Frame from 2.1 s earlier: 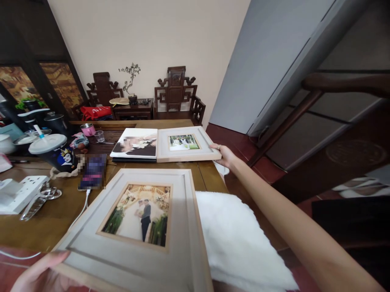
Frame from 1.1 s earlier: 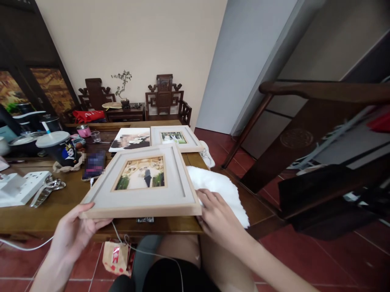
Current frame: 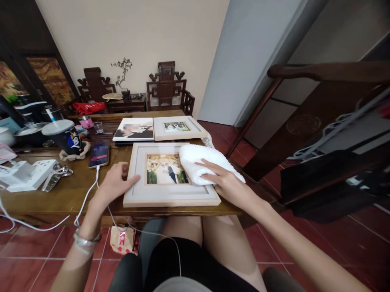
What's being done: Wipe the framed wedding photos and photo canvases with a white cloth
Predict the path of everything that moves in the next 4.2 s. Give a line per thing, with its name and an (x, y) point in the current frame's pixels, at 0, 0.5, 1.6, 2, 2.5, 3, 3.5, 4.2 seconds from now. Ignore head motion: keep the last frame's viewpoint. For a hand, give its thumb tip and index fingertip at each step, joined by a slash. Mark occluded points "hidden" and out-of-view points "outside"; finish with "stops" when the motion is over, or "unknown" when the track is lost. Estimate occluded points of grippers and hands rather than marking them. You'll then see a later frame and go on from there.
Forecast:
white cloth: (204, 165) (201, 158) (192, 142) (208, 171) (197, 143) (211, 180) (168, 180) (171, 178)
left hand: (139, 178)/(131, 167) (138, 170)/(146, 160) (136, 171)/(148, 165) (139, 170)/(146, 160) (140, 168)/(146, 161) (138, 169)/(146, 158) (138, 165)/(145, 159) (139, 165)/(145, 160)
right hand: (217, 179)/(197, 180) (214, 174)/(193, 172) (195, 152)/(180, 153) (221, 188)/(195, 189) (198, 156)/(182, 152) (229, 200)/(199, 201) (167, 197)/(150, 197) (172, 195)/(155, 197)

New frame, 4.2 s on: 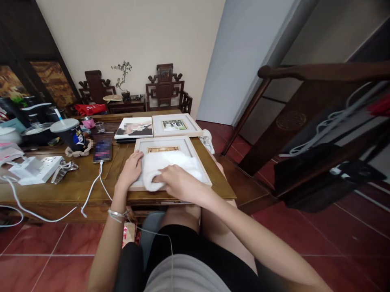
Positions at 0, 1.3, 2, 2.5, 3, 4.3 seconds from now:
white cloth: (169, 169) (166, 154) (173, 134) (180, 173) (186, 135) (197, 167)
right hand: (170, 183)/(155, 187) (167, 166)/(155, 169) (174, 145)/(161, 145) (197, 181)/(175, 186) (193, 142)/(177, 143) (213, 182)/(189, 183)

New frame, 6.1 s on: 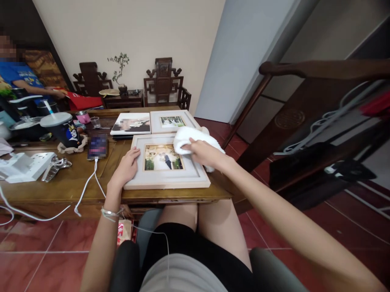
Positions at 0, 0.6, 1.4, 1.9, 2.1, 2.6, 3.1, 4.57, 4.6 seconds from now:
white cloth: (195, 142) (206, 168) (207, 166) (166, 167) (183, 166) (160, 123) (178, 134) (203, 158) (204, 162)
right hand: (197, 153)/(181, 151) (214, 179)/(192, 183) (214, 175)/(192, 178) (168, 184)/(152, 186) (188, 183)/(169, 184) (166, 138)/(150, 136) (178, 142)/(168, 145) (207, 170)/(190, 173) (209, 173)/(190, 177)

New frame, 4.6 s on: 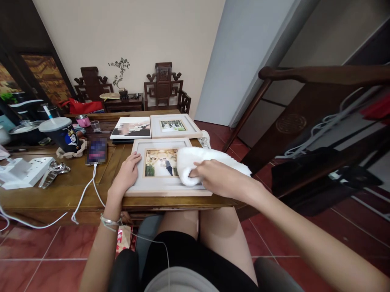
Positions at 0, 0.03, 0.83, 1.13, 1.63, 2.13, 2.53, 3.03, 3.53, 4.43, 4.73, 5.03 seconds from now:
white cloth: (204, 165) (206, 168) (185, 138) (191, 159) (187, 153) (186, 157) (188, 168) (181, 144) (185, 171) (187, 175) (179, 155) (175, 141)
right hand: (209, 177)/(191, 180) (211, 181)/(192, 184) (181, 148)/(173, 146) (190, 172)/(179, 174) (186, 168)/(170, 160) (181, 171)/(172, 169) (191, 185)/(171, 178) (180, 159)/(167, 156) (192, 189)/(170, 185) (193, 192)/(172, 193) (180, 170)/(162, 165) (173, 157)/(159, 152)

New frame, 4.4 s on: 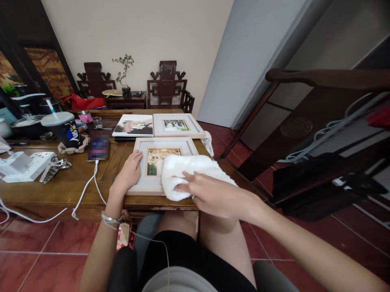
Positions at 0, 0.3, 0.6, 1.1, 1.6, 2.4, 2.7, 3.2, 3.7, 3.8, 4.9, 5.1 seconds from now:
white cloth: (191, 175) (182, 155) (178, 140) (174, 170) (167, 144) (162, 139) (161, 154) (191, 173) (173, 173) (196, 173) (215, 165) (207, 147)
left hand: (139, 163)/(146, 155) (140, 162)/(145, 155) (139, 162)/(146, 155) (139, 163)/(145, 155) (139, 161)/(146, 154) (145, 155)/(141, 142) (142, 153)/(140, 140) (145, 161)/(147, 154) (139, 163)/(148, 155) (138, 162)/(148, 156) (139, 165)/(150, 161) (139, 166)/(151, 162)
right hand: (197, 192)/(174, 192) (183, 169)/(164, 163) (176, 156)/(162, 150) (181, 186)/(158, 182) (165, 159)/(149, 155) (151, 154)/(143, 150) (152, 171)/(143, 169) (195, 190)/(176, 194) (180, 192)/(158, 193) (205, 192)/(180, 193) (222, 179)/(205, 181) (207, 160)/(193, 159)

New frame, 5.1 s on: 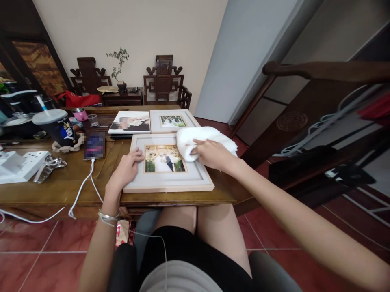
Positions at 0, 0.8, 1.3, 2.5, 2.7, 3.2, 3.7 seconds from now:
white cloth: (203, 143) (205, 151) (157, 134) (204, 150) (194, 135) (212, 176) (183, 135)
right hand: (203, 155)/(190, 155) (211, 166)/(193, 162) (154, 147)/(147, 146) (206, 163)/(188, 163) (192, 146)/(181, 145) (230, 193)/(202, 195) (184, 146)/(170, 145)

